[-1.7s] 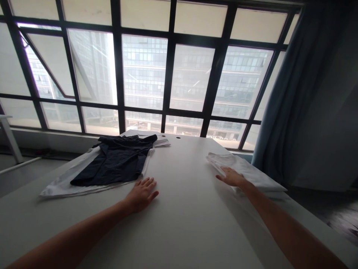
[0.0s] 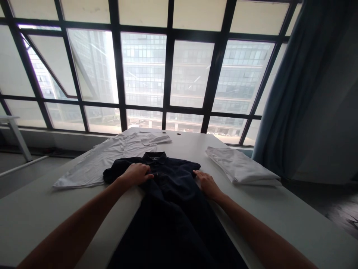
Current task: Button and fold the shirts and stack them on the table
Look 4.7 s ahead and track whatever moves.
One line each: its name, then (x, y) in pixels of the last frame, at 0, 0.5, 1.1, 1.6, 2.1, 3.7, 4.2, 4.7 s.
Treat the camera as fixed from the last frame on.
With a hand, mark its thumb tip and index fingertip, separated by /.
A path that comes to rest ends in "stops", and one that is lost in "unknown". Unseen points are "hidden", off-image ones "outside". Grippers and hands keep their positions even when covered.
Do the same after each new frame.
navy button-up shirt: (172, 202) (178, 205) (186, 217) (188, 210) (185, 209) (175, 202) stops
left hand: (155, 177)/(151, 176) (156, 200)/(168, 186) (174, 207)/(182, 204) (147, 188)/(149, 175) (146, 169)/(146, 165) unknown
right hand: (193, 183)/(192, 172) (202, 176)/(202, 170) (195, 173)/(193, 172) (230, 186)/(228, 185) (212, 177)/(211, 174) (212, 175)/(210, 168) (213, 173)/(216, 176) (203, 187)/(203, 177)

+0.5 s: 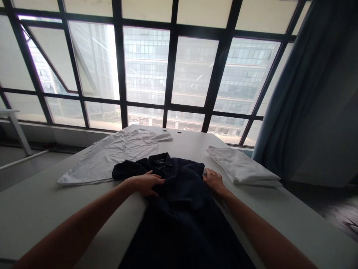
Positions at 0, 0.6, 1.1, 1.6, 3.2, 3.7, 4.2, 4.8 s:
navy button-up shirt: (179, 203) (187, 216) (189, 209) (186, 208) (175, 200) (175, 199) (177, 200) (174, 203)
left hand: (157, 198)/(169, 185) (176, 206)/(183, 203) (148, 186)/(150, 173) (147, 167)/(147, 163) unknown
right hand: (203, 175)/(203, 169) (197, 172)/(195, 171) (231, 186)/(229, 185) (212, 177)/(211, 174) (213, 175)/(211, 167) (214, 173)/(217, 175) (204, 186)/(204, 176) (174, 178)/(179, 179)

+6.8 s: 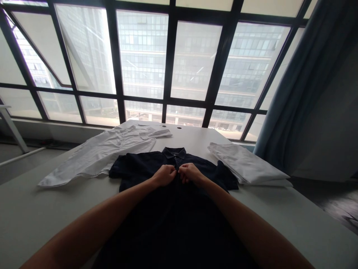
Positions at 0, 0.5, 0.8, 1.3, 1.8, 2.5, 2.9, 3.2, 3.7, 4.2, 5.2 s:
navy button-up shirt: (173, 203) (174, 204) (175, 205) (175, 205) (176, 205) (176, 206) (176, 205) (176, 205) (174, 199) (174, 192) (175, 188)
left hand: (176, 170)/(175, 176) (177, 171)/(175, 177) (177, 169)/(175, 178) (175, 172)/(174, 179) (176, 171)/(175, 177) (175, 172)/(175, 175) (176, 171)/(175, 174) (176, 174)/(176, 173) (173, 166)/(174, 165) (173, 167)/(173, 166) (180, 160)/(176, 164)
right hand: (180, 172)/(179, 173) (180, 172)/(178, 173) (178, 175)/(178, 174) (176, 175)/(177, 175) (178, 173)/(178, 176) (179, 173)/(178, 175) (180, 172)/(179, 175) (180, 175)/(182, 179) (174, 168)/(178, 168) (179, 165)/(180, 166) (178, 163)/(179, 162)

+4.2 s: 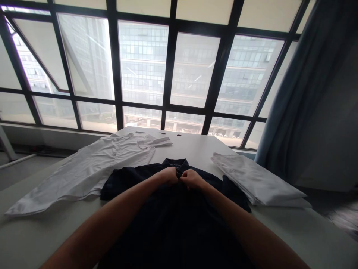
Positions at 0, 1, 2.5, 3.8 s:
navy button-up shirt: (176, 214) (176, 209) (174, 212) (173, 198)
left hand: (175, 184)/(175, 182) (183, 175)/(178, 180) (180, 176)/(178, 178) (155, 166)/(153, 161)
right hand: (182, 181)/(182, 183) (180, 179)/(181, 178) (181, 178)/(181, 179) (184, 172)/(189, 164)

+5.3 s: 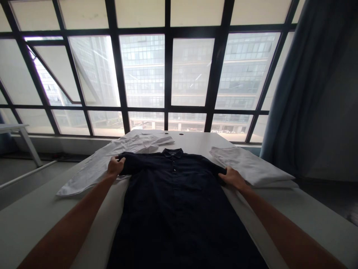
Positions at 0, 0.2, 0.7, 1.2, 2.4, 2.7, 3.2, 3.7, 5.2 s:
navy button-up shirt: (176, 201) (178, 200) (180, 200) (177, 201) (175, 186) (175, 192) (175, 192) (175, 192) (179, 204)
left hand: (124, 157)/(120, 156) (140, 160)/(139, 152) (159, 185)/(158, 174) (158, 185)/(156, 174) (163, 160)/(162, 156) (161, 159)/(159, 155) (158, 173)/(157, 165) (156, 177)/(155, 170) (130, 201)/(130, 201)
right hand: (219, 174)/(224, 170) (219, 168)/(223, 163) (214, 167)/(219, 164) (191, 173)/(187, 155) (182, 166)/(185, 158) (182, 165)/(187, 158) (187, 173)/(190, 167) (194, 180)/(194, 172) (212, 190)/(212, 184)

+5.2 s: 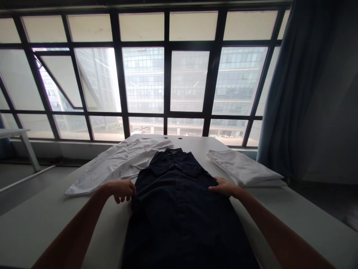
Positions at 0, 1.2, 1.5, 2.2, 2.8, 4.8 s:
navy button-up shirt: (179, 202) (188, 200) (186, 199) (188, 198) (189, 200) (188, 190)
left hand: (135, 199)/(134, 199) (175, 178)/(169, 186) (174, 186)/(173, 185) (175, 195)/(174, 183) (154, 217)/(156, 204) (174, 167)/(171, 164)
right hand: (209, 189)/(209, 184) (166, 213)/(166, 207) (160, 220)/(168, 230) (183, 246)/(195, 258) (182, 243)/(193, 255) (167, 225)/(168, 218)

